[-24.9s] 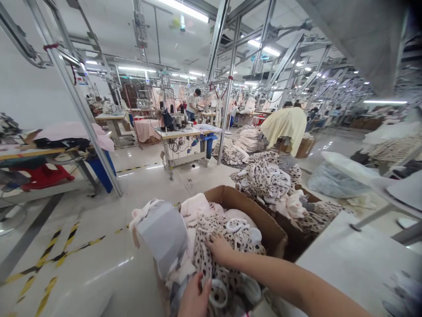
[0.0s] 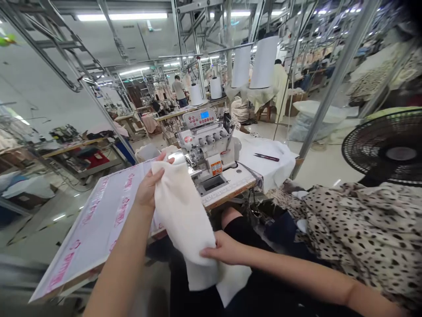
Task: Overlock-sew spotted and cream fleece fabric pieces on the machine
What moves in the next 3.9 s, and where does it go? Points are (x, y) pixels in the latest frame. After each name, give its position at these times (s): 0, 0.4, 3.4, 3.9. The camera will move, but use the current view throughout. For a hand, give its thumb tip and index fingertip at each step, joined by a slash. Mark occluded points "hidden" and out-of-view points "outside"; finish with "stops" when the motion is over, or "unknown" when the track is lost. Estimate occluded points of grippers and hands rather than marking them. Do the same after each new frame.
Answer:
cream fleece piece: (188, 225) (198, 214) hidden hidden
single spotted fleece piece: hidden hidden (387, 204) (420, 191)
left hand: (166, 169)/(165, 156) (180, 168)/(176, 158) unknown
right hand: (202, 254)/(205, 255) (205, 238)/(213, 239) (387, 205)/(393, 197) outside

